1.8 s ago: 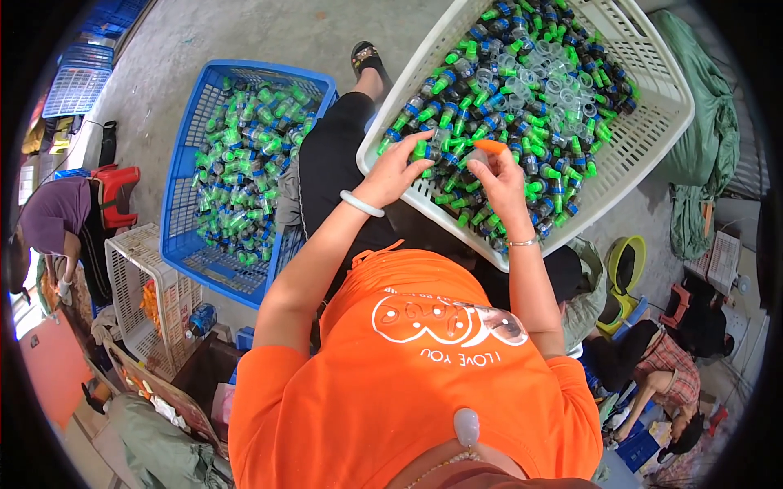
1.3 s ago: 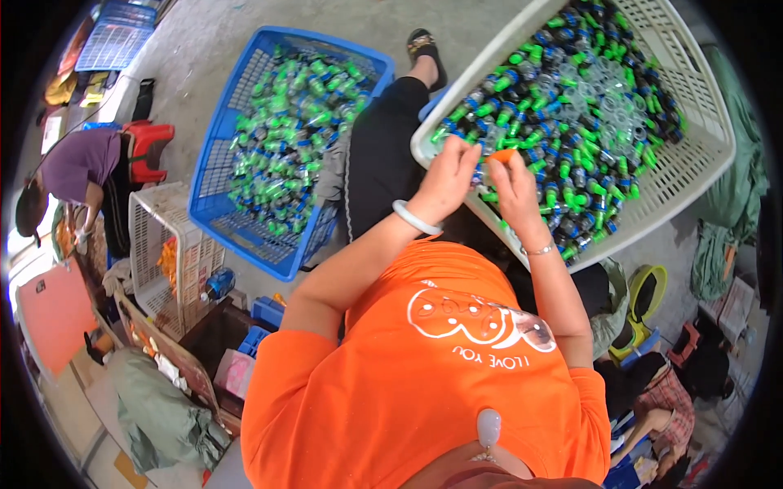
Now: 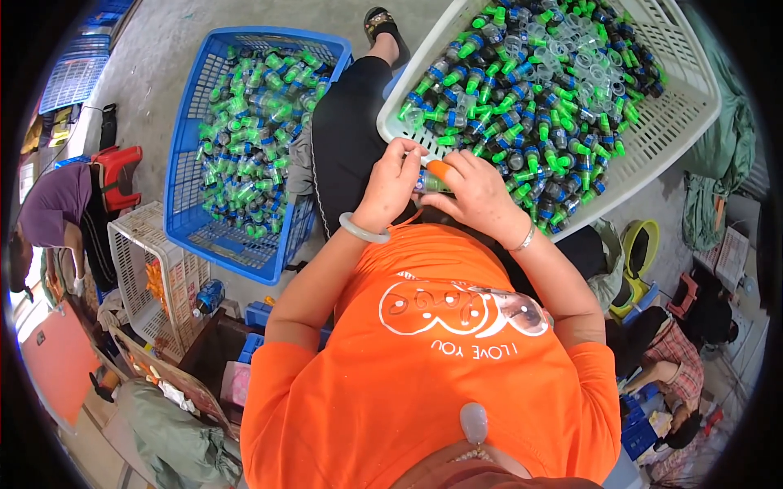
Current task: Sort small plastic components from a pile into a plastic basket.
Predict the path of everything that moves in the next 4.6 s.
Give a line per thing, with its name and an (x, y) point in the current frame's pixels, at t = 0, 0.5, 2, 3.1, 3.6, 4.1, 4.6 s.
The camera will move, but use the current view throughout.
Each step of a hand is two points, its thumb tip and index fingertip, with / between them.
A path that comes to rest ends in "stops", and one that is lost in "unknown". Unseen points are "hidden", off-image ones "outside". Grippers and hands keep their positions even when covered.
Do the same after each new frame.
small green-tipped bottle: (425, 181) (372, 168) hidden hidden hidden hidden hidden
clear plastic cap: (436, 181) (388, 165) hidden hidden hidden hidden hidden
small green-tipped bottle: hidden hidden hidden hidden (441, 73) (436, 152) (440, 169)
clear plastic cap: hidden hidden hidden (454, 116) (521, 150) (456, 150) (454, 172)
left hand: (414, 150)/(417, 153) (350, 151)/(353, 145) (456, 163)/(451, 143) (427, 129)/(424, 119) (470, 94)/(455, 83) (433, 118)/(439, 120) (432, 135)/(430, 117)
right hand: (425, 192)/(437, 162) (405, 179)/(413, 148) (469, 160)/(467, 144) (446, 122)/(464, 107) (509, 155)/(522, 136) (452, 161)/(455, 134) (438, 181)/(449, 157)

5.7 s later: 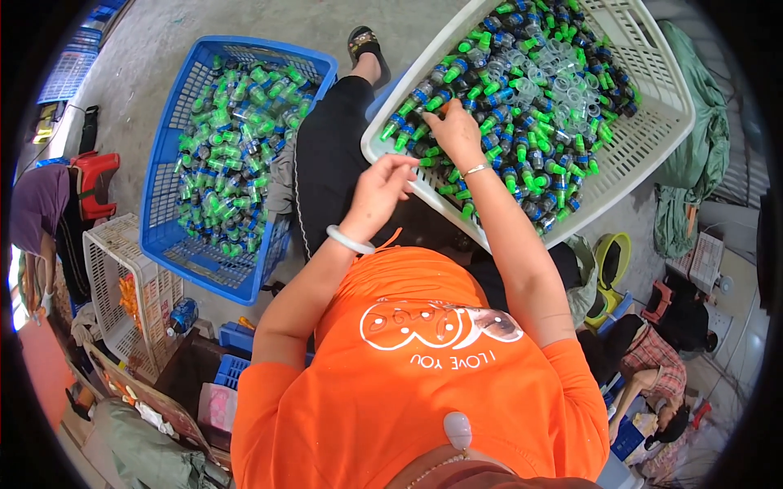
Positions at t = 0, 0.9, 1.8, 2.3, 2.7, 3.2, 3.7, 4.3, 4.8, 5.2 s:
small green-tipped bottle: hidden (417, 159) (427, 182) (409, 185) hidden hidden hidden hidden hidden hidden
clear plastic cap: hidden (530, 91) (444, 183) (429, 183) hidden hidden hidden hidden hidden hidden
small green-tipped bottle: hidden hidden hidden hidden hidden (434, 155) (424, 170) (419, 191) (413, 194) (412, 207)
clear plastic cap: hidden hidden hidden hidden hidden (513, 148) (448, 162) (432, 191) (422, 195) (426, 207)
left hand: (404, 166)/(410, 162) (412, 159)/(414, 151) (430, 192)/(428, 170) (407, 195)/(403, 175) (394, 169)/(393, 157) (429, 156)/(430, 148) (416, 148)/(417, 145) (417, 158)/(414, 129) (409, 172)/(415, 140) (404, 182)/(414, 155)
right hand: (426, 114)/(448, 112) (527, 96)/(537, 80) (441, 185)/(446, 190) (433, 200)/(441, 169) (508, 129)/(526, 120) (500, 150)/(510, 131) (445, 167)/(445, 149) (423, 193)/(427, 178) (415, 192)/(424, 196) (411, 230)/(411, 200)

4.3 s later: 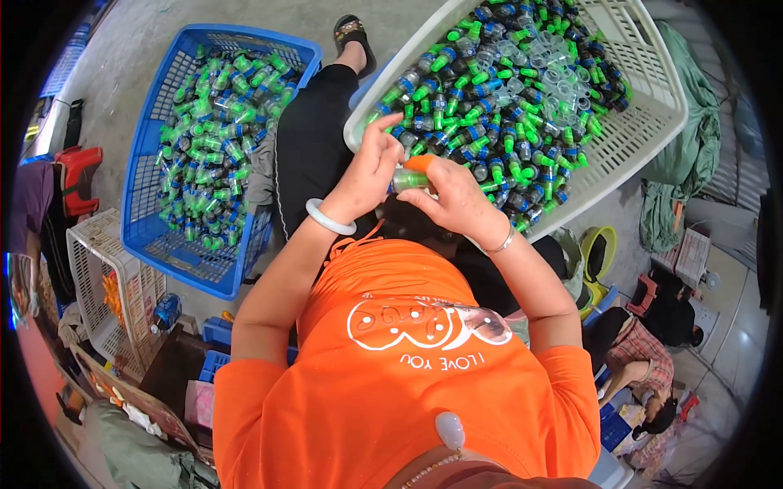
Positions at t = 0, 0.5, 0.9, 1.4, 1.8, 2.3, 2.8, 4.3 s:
small green-tipped bottle: (403, 181) (397, 184) (395, 197) hidden hidden hidden hidden hidden
clear plastic cap: (416, 181) (405, 185) (410, 198) hidden hidden hidden hidden hidden
small green-tipped bottle: hidden hidden hidden hidden hidden (446, 147) (436, 179) hidden
clear plastic cap: hidden hidden hidden (502, 101) (503, 112) (472, 149) (451, 177) hidden
left hand: (401, 146)/(399, 116) (392, 161)/(399, 128) (387, 171)/(398, 144) (376, 137)/(388, 119) (436, 110)/(448, 103) (444, 160)/(441, 145) (433, 192)/(436, 165) (393, 172)/(385, 146)
right hand: (407, 182)/(411, 167) (399, 181)/(407, 186) (394, 221)/(394, 189) (508, 108)/(509, 92) (501, 121)/(508, 108) (469, 160)/(475, 139) (447, 179)/(447, 173) (476, 77)/(490, 58)

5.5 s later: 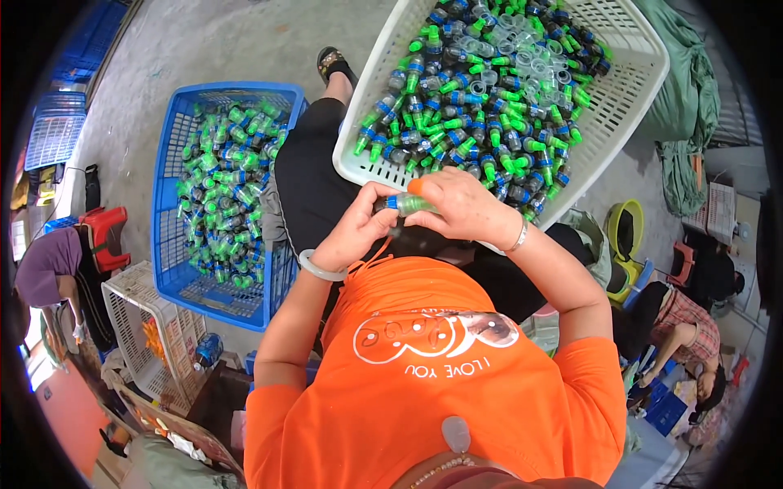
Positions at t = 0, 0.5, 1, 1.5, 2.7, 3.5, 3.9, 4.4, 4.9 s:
white plastic basket of small bottles: (499, 108) (499, 108) (499, 108) (499, 108) (499, 108) (488, 91) (486, 81) (497, 86) (476, 108)
small green-tipped bottle: (399, 203) (256, 198) hidden hidden hidden hidden hidden hidden hidden
clear plastic cap: (417, 204) (266, 187) hidden hidden hidden hidden hidden hidden hidden
small green-tipped bottle: hidden hidden hidden (422, 155) (397, 200) hidden hidden hidden hidden
clear plastic cap: hidden hidden (472, 94) (471, 134) (411, 195) hidden hidden hidden hidden
left hand: (391, 211)/(396, 200) (262, 207)/(249, 194) (422, 160)/(421, 143) (419, 167)/(417, 148) (401, 216)/(392, 190) (287, 250)/(275, 246) (280, 240)/(272, 239) (281, 243)/(274, 241) (265, 245)/(256, 235)
right hand: (409, 217)/(410, 193) (432, 119)/(437, 97) (471, 89)/(474, 76) (468, 137)/(472, 114) (413, 206)/(408, 204) (420, 203)/(423, 183) (420, 191)/(423, 176) (421, 194)/(425, 178) (402, 195)/(409, 185)

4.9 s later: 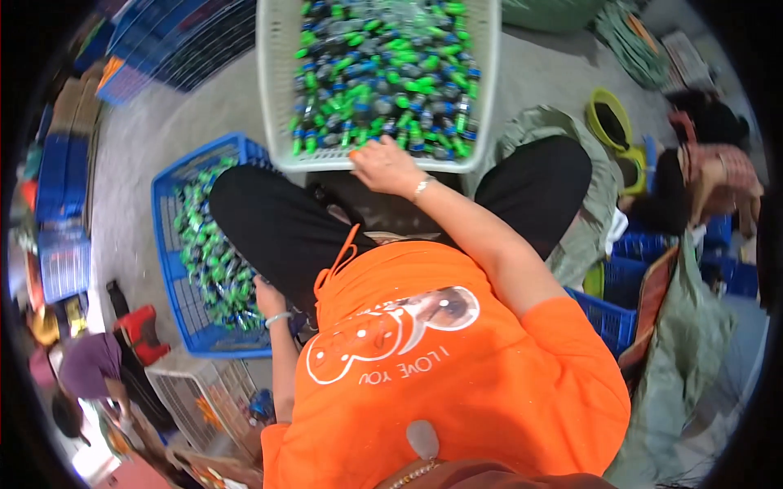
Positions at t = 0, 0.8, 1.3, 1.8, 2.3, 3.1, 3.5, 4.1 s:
white plastic basket of small bottles: (380, 71) (380, 68) (379, 70) (385, 74) (393, 73) (394, 60) stops
small green-tipped bottle: hidden hidden hidden hidden hidden hidden (347, 66) (356, 91)
left hand: (272, 276)/(262, 271) (265, 278)/(254, 274) (266, 282)/(255, 278) (270, 282)/(261, 276) (275, 287)/(266, 282) (231, 242)/(221, 235) (348, 81)/(350, 70) (357, 98)/(352, 86)
right hand: (357, 172)/(359, 160) (359, 171)/(359, 163) (359, 173)/(357, 163) (364, 169)/(359, 160) (371, 167)/(363, 161) (349, 140)/(343, 125) (375, 48)/(381, 40) (373, 90)/(367, 76)

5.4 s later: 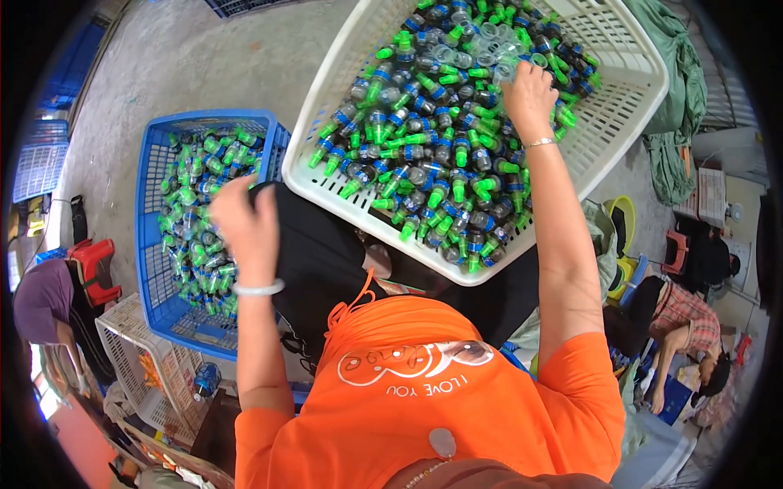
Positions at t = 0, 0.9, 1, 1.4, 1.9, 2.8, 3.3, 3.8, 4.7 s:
small green-tipped bottle: hidden (360, 134) (349, 149) (362, 207) (358, 220) (377, 239) hidden hidden hidden
clear plastic cap: (505, 76) (375, 401) (397, 378) (378, 199) (368, 219) (389, 238) hidden hidden hidden
small green-tipped bottle: hidden hidden hidden hidden hidden hidden hidden (397, 149) (402, 230)
clear plastic cap: hidden hidden hidden hidden hidden hidden (501, 83) (483, 126) (416, 227)
left hand: (260, 190)/(250, 177) (344, 123)/(348, 121) (332, 136)/(344, 132) (340, 177)/(345, 167) (341, 178)/(347, 162) (358, 213)/(361, 187) (286, 198)/(282, 180) (400, 161)/(399, 141) (405, 239)/(408, 217)
right hand: (510, 84)/(522, 72) (397, 375)/(286, 356) (421, 348)/(320, 344) (385, 188)/(380, 174) (360, 221)/(369, 202) (373, 252)/(379, 236) (489, 102)/(509, 93) (477, 133)/(488, 111) (410, 228)/(411, 215)

